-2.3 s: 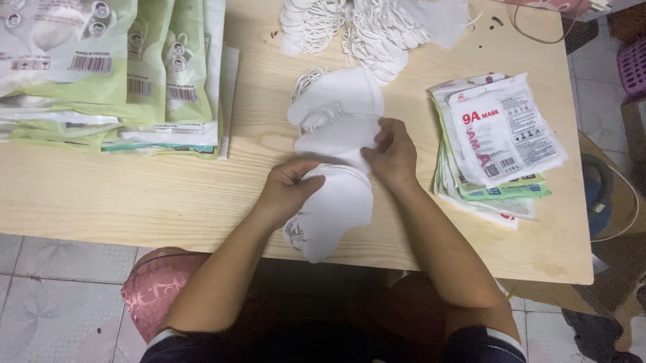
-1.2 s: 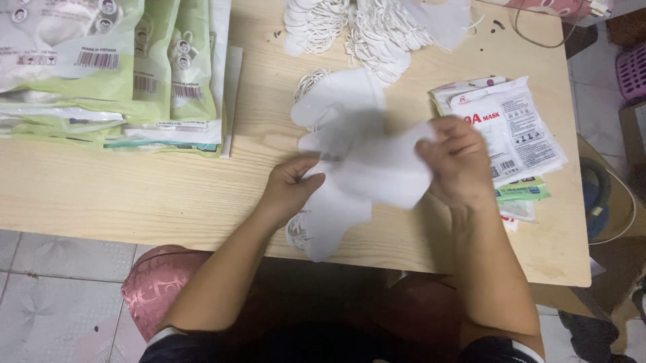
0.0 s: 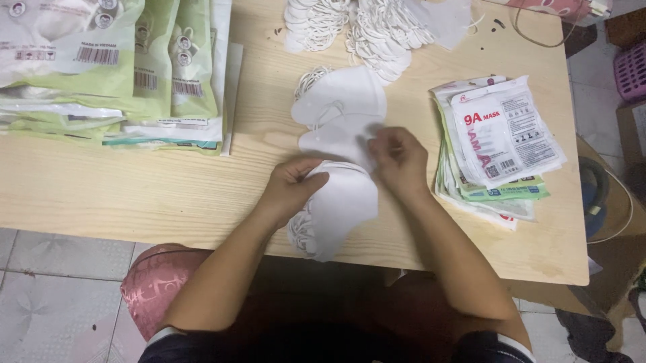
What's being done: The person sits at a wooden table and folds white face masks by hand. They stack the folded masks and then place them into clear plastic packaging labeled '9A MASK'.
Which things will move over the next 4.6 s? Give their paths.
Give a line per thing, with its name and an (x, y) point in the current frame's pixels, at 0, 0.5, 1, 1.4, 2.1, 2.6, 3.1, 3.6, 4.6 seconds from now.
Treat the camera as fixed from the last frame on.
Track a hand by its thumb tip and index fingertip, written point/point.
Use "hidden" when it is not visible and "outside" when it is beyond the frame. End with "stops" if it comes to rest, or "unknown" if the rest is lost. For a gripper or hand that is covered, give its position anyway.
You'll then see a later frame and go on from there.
white face mask: (340, 138) (342, 141) (379, 184) (343, 209) (334, 206) (333, 206) hidden hidden hidden
white face mask: (342, 95) (342, 95) (342, 95) (342, 95) (334, 100) (334, 101) (353, 200) (331, 203) (336, 203)
white face mask: hidden hidden hidden hidden hidden hidden (340, 101) (340, 101) (354, 93)
right hand: (370, 140)/(374, 132) (375, 140)/(382, 131) (403, 139)/(405, 130) (344, 174)/(346, 164) (356, 109)/(375, 86) (362, 110)/(367, 96) (359, 165)/(357, 151) (350, 176)/(346, 162) (389, 94)/(395, 93)

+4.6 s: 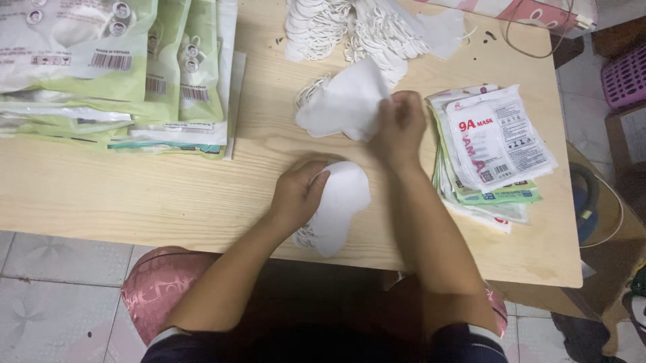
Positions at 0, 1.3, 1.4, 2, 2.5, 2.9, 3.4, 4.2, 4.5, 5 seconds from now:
white face mask: (353, 99) (339, 202) (339, 201) (338, 202) (336, 203) hidden hidden hidden hidden hidden
white face mask: hidden (341, 105) (341, 105) (337, 105) (348, 94) (371, 161) (338, 203) (337, 204) (337, 201) (345, 202)
left hand: (328, 167)/(335, 162) (317, 165)/(328, 165) (317, 165)/(328, 166) (317, 166)/(327, 166) (318, 163)/(328, 166) (317, 165)/(326, 173) (316, 162)/(326, 164) stops
right hand: (388, 100)/(393, 100) (382, 128)/(383, 129) (378, 115)/(381, 114) (365, 116)/(372, 106) (383, 91)/(388, 91) (406, 129)/(411, 118) (363, 177)/(361, 168) (369, 176)/(369, 173) (370, 172)/(371, 167) (377, 171)/(376, 168)

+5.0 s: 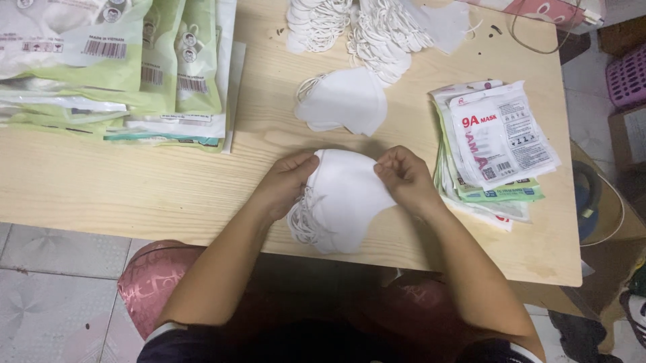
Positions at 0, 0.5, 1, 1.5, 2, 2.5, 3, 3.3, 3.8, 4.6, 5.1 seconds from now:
white face mask: (343, 99) (343, 99) (343, 99) (340, 98) (342, 99) (373, 104) (347, 208) (343, 208) (343, 207) (342, 212) hidden
white face mask: hidden hidden hidden hidden hidden hidden (347, 99) (347, 99) (343, 99) (366, 87) (342, 208)
left hand: (319, 158)/(328, 162) (318, 155)/(330, 159) (317, 153)/(331, 158) (322, 160)/(329, 160) (322, 162)/(329, 162) (322, 165)/(329, 165) (321, 162)/(328, 164) (326, 166)/(332, 167) (327, 166)/(331, 165) (323, 177)/(330, 157) (326, 159)/(331, 166)
right hand: (380, 166)/(379, 163) (371, 170)/(373, 166) (367, 170)/(370, 165) (373, 105)/(384, 96) (370, 108)/(379, 94) (405, 95)/(403, 91) (360, 179)/(357, 175) (354, 179)/(351, 177) (364, 112)/(383, 97) (392, 99)/(391, 93) (355, 179)/(359, 180)

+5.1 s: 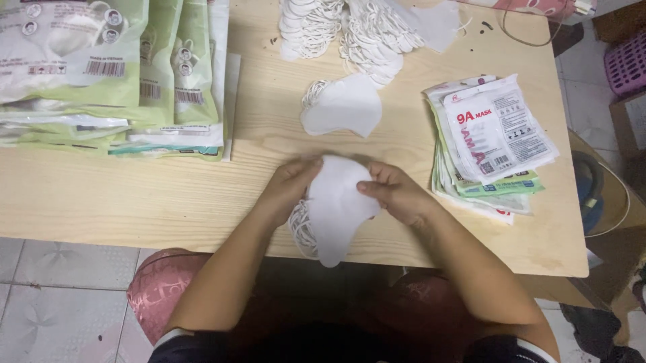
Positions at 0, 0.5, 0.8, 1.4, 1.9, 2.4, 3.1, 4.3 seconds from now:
stack of folded white masks: (329, 214) (314, 216) (319, 212) (327, 217) (388, 138) stops
white face mask: (344, 106) (344, 106) (344, 106) (339, 105) (339, 106) (375, 158) (367, 195) (338, 197)
left hand: (321, 160)/(328, 166) (301, 142)/(329, 166) (330, 171)/(332, 171) (318, 171)/(322, 166) (328, 183)/(333, 176) (335, 172)/(336, 161) (327, 149)/(338, 133) (311, 155)/(331, 148)
right hand: (349, 178)/(354, 178) (361, 184)/(358, 181) (354, 187)/(356, 189) (362, 116)/(384, 93) (358, 133)/(376, 88) (400, 125)/(404, 123) (385, 155)/(379, 148) (356, 161)/(359, 158)

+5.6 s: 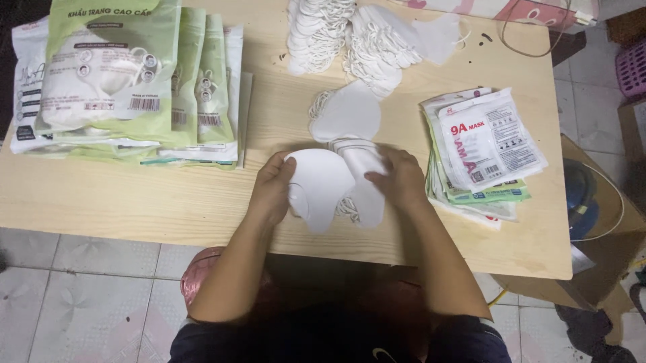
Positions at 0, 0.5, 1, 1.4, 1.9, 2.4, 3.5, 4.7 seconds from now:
white face mask: hidden hidden hidden hidden (370, 180) (370, 180) (365, 182) (327, 207)
white face mask: (366, 182) (388, 191) (332, 199) (324, 194) (323, 192) (316, 190) (312, 190) hidden
left hand: (291, 161)/(299, 155) (296, 162)/(307, 154) (299, 164)/(313, 157) (304, 166)/(316, 158) (298, 168)/(308, 160) (291, 162)/(299, 151) (288, 162)/(296, 153) (304, 171)/(314, 162)
right hand: (368, 176)/(379, 149) (397, 158)/(406, 156) (338, 172)/(345, 173) (345, 173)/(351, 148) (372, 177)/(373, 156) (374, 174)/(380, 146) (365, 175)/(374, 146) (331, 178)/(338, 177)

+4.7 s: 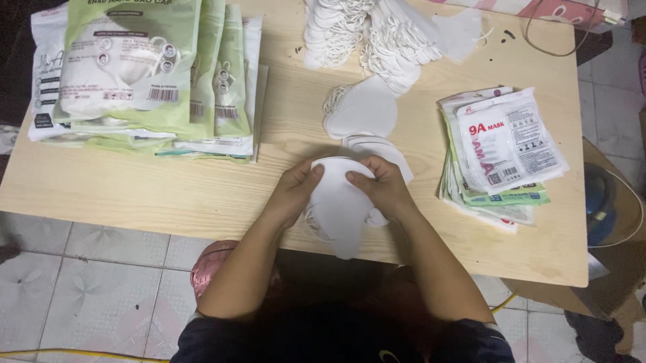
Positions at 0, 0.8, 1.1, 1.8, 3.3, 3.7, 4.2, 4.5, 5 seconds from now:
white face mask: hidden hidden hidden (373, 146) (376, 183) (390, 178) (348, 198) (341, 200) (333, 189)
white face mask: (382, 154) (376, 180) (394, 177) (346, 197) (325, 184) (324, 184) hidden hidden hidden
white face mask: (341, 205) (325, 184) (325, 184) hidden hidden hidden hidden hidden hidden
left hand: (319, 167)/(329, 158) (301, 158)/(311, 150) (301, 159)/(310, 152) (317, 167)/(330, 165) (302, 158)/(311, 149) (302, 158)/(311, 149) (312, 165)/(325, 161) (315, 165)/(329, 161) (312, 164)/(323, 156)
right hand: (346, 175)/(353, 174) (376, 172)/(389, 142) (414, 153)/(418, 146) (358, 170)/(363, 165) (385, 160)/(391, 150) (414, 150)/(420, 146) (362, 167)/(368, 161) (353, 169)/(359, 164) (383, 153)/(390, 147)

